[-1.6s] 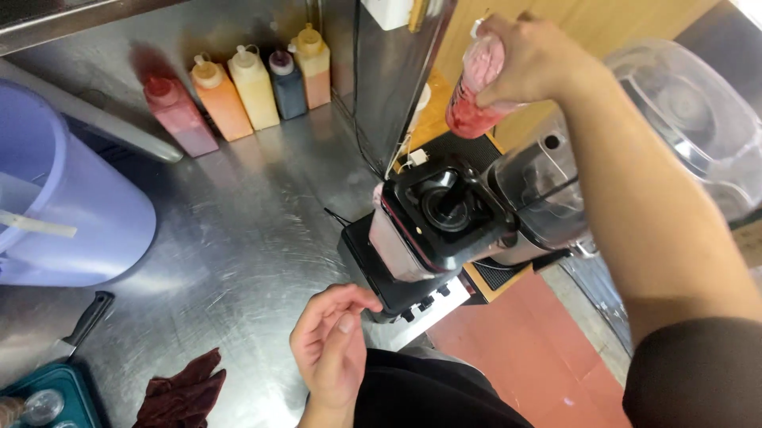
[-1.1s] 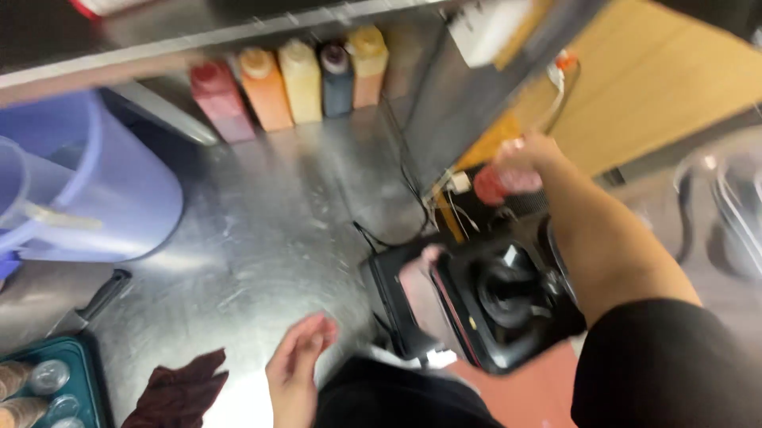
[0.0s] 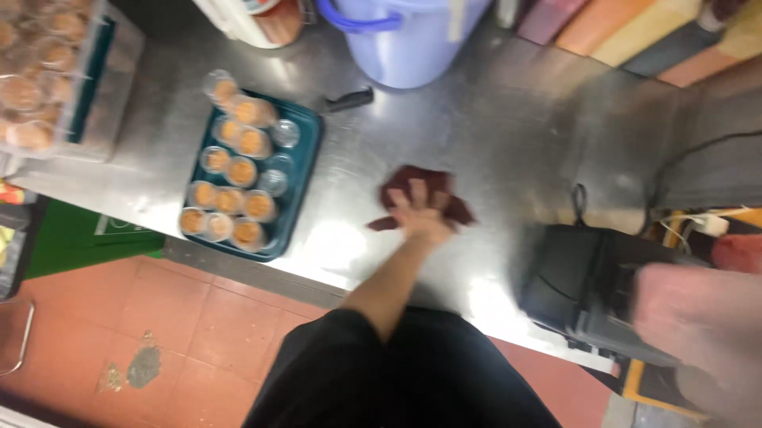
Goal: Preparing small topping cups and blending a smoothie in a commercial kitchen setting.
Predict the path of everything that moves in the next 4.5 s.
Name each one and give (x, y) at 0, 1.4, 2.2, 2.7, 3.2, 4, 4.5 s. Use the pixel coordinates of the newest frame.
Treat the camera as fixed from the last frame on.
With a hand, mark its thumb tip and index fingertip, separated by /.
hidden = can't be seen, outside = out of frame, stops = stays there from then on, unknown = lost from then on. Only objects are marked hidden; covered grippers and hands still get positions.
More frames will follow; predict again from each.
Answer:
dark red cloth: (419, 196) (300, 199) stops
small clear cup of orange topping: hidden (232, 154) (234, 154) (234, 154) (226, 156) (185, 203) (174, 206)
small clear round lid: hidden (276, 192) (269, 162) (260, 155) (227, 152) (191, 204) (178, 205)
left hand: (458, 227)/(443, 195) (242, 173)/(223, 134) (241, 171)/(218, 138) (240, 171)/(221, 140) (236, 174)/(214, 143) (200, 218)/(204, 189) (178, 197)/(195, 181)

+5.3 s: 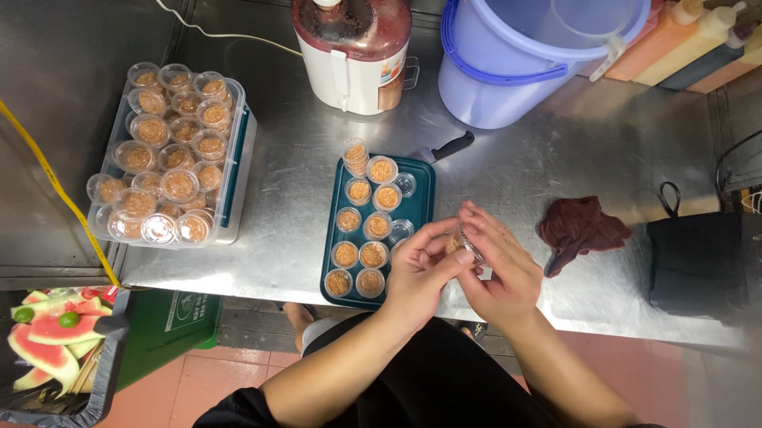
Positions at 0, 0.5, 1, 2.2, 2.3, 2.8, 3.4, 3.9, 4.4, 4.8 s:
small clear cup of orange topping: (458, 245) (456, 266) (420, 254) (363, 225) (346, 223) (351, 228) stops
small clear round lid: (469, 245) (463, 263) (424, 252) (363, 223) (346, 221) (351, 226) stops
small clear cup of orange topping: (358, 190) (358, 190) (358, 190) (358, 190) (358, 190) (358, 190) (361, 199) (367, 199) (414, 215) (437, 240)
small clear round lid: hidden hidden hidden hidden hidden (418, 202) (414, 205) (437, 187) (418, 217) (439, 238)
left hand: (461, 254)/(464, 221) (443, 254)/(455, 235) (423, 268)/(428, 244) (362, 237)/(362, 222) (345, 230)/(344, 219) (352, 233)/(341, 220) (371, 221)/(357, 189) (380, 220)/(360, 193) (420, 235)/(413, 199) (436, 265)/(429, 230)
right hand: (459, 247)/(467, 225) (449, 265)/(458, 246) (425, 272)/(436, 258) (441, 247)/(438, 217) (458, 215)/(452, 205) (423, 198)/(425, 194) (421, 202)/(420, 199) (447, 192)/(451, 184) (425, 239)/(424, 213) (432, 261)/(433, 241)

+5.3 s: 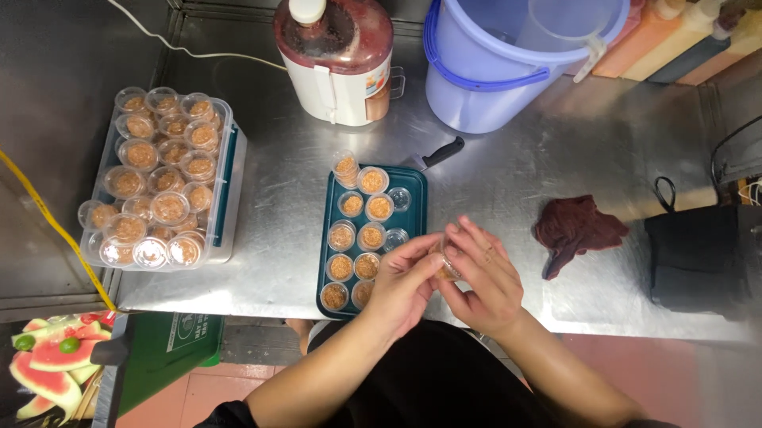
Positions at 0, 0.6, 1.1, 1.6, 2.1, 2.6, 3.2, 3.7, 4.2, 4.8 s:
small clear cup of orange topping: (444, 266) (487, 269) (429, 269) (328, 258) (327, 243) stops
small clear round lid: (450, 260) (499, 267) (431, 266) (326, 255) (327, 242) stops
small clear cup of orange topping: (350, 204) (350, 204) (350, 204) (350, 204) (350, 204) (343, 218) (342, 216) (335, 208) (367, 225) (414, 250)
small clear round lid: hidden hidden hidden hidden (407, 220) (407, 221) (409, 220) (405, 230) (407, 211) (421, 243)
left hand: (435, 260)/(445, 237) (470, 274)/(477, 239) (420, 259)/(431, 241) (329, 263)/(327, 252) (335, 240)/(329, 227) (356, 238)/(341, 222) (352, 234)/(338, 209) (350, 225)/(334, 197) (379, 243)/(358, 212) (415, 255)/(415, 227)
right hand: (434, 268)/(449, 249) (458, 267)/(480, 247) (428, 276)/(430, 245) (425, 224)/(423, 219) (411, 216)/(411, 215) (412, 213)/(416, 209) (417, 213)/(417, 208) (407, 232)/(407, 222) (416, 212)/(418, 206) (413, 262)/(417, 240)

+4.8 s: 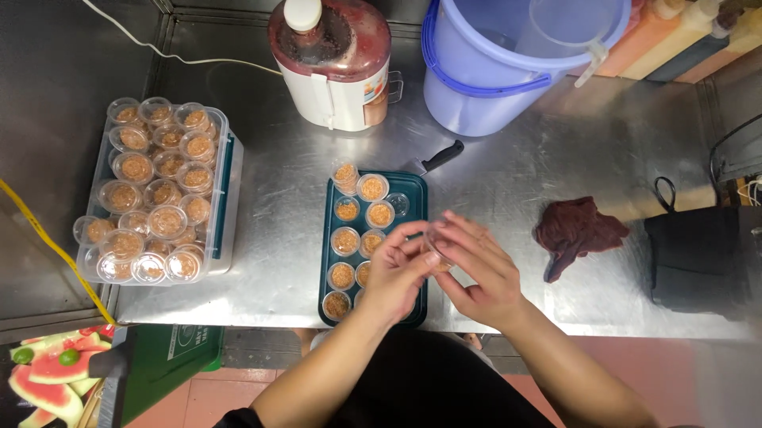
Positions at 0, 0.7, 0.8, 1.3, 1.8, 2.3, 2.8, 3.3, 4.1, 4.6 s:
small clear cup of orange topping: (436, 252) (469, 289) (468, 285) (442, 274) (414, 301) (335, 259) (348, 245) stops
small clear round lid: (437, 243) (476, 288) (475, 285) (449, 273) (420, 301) (335, 257) (348, 244) stops
small clear cup of orange topping: (346, 209) (346, 209) (346, 209) (346, 209) (346, 209) (346, 209) (346, 209) (350, 202) (335, 195) (389, 214)
small clear round lid: hidden hidden hidden hidden hidden hidden hidden (429, 208) (432, 190) (397, 212)
left hand: (433, 256)/(432, 227) (454, 275)/(461, 250) (451, 273)/(459, 248) (449, 283)/(449, 245) (405, 276)/(421, 255) (336, 262)/(331, 249) (327, 237)/(327, 222) (360, 229)/(354, 200) (328, 202)/(330, 197) (389, 202)/(395, 197)
right hand: (432, 264)/(438, 240) (449, 273)/(464, 259) (447, 270)/(463, 256) (441, 264)/(449, 252) (413, 293)/(414, 262) (425, 227)/(424, 220) (412, 207)/(411, 207) (439, 203)/(439, 196) (444, 186)/(445, 180) (397, 230)/(402, 219)

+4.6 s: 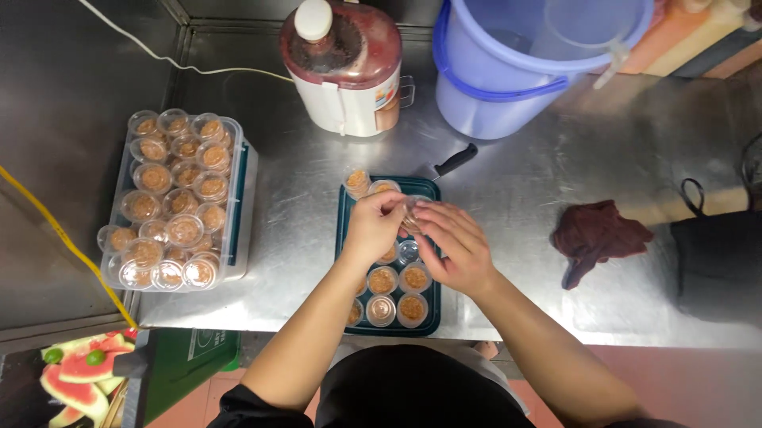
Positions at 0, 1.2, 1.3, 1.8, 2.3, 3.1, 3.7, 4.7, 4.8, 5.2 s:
small clear cup of orange topping: (407, 218) (451, 264) (449, 260) (454, 247) (443, 234) (372, 216) (364, 228) (361, 220) stops
small clear round lid: (414, 214) (464, 259) (462, 256) (465, 241) (450, 228) (375, 213) (365, 227) (362, 219) stops
small clear cup of orange topping: (356, 180) (356, 180) (356, 180) (356, 180) (356, 180) (356, 180) (356, 180) (402, 173) (408, 171) (429, 200)
small clear round lid: hidden hidden hidden hidden hidden hidden hidden (419, 156) (421, 154) (433, 195)
left hand: (406, 204)/(413, 199) (453, 267)/(459, 236) (456, 267)/(460, 237) (462, 255)/(460, 222) (450, 245)/(448, 210) (365, 220)/(368, 199) (363, 227)/(354, 217) (415, 190)/(389, 151) (420, 192)/(396, 153) (442, 217)/(417, 176)
right hand: (414, 233)/(419, 223) (454, 277)/(467, 251) (450, 278)/(465, 253) (449, 253)/(462, 226) (438, 247)/(448, 217) (435, 218)/(439, 184) (428, 210)/(429, 210) (437, 157)/(439, 147) (433, 161)/(436, 149) (444, 225)/(440, 199)

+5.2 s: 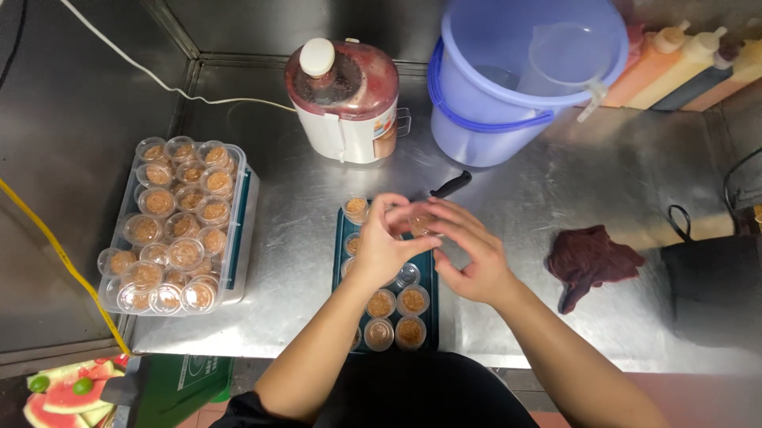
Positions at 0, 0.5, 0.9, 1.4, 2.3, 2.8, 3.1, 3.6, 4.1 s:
small clear cup of orange topping: (419, 224) (462, 287) (487, 313) (466, 288) (439, 257) (339, 258) (362, 240) stops
small clear round lid: (423, 219) (472, 294) (494, 313) (481, 291) (464, 261) (340, 255) (363, 239) stops
small clear cup of orange topping: (356, 208) (356, 208) (356, 208) (356, 208) (356, 208) (356, 208) (356, 208) (355, 213) (379, 205)
small clear round lid: hidden hidden hidden hidden hidden hidden (404, 276) (408, 278) (436, 222)
left hand: (434, 240)/(408, 202) (446, 263)/(448, 236) (468, 280)/(472, 255) (460, 296)/(473, 282) (355, 241)/(361, 222) (326, 255)/(325, 250) (341, 242)/(333, 233) (364, 226)/(350, 194) (388, 226)/(376, 189)
right hand: (435, 248)/(430, 223) (443, 277)/(456, 249) (468, 290)/(479, 268) (502, 327)/(512, 314) (501, 333)/(513, 303) (469, 306)/(465, 292) (417, 271)/(415, 266) (415, 270)/(416, 266) (448, 221)/(448, 213)

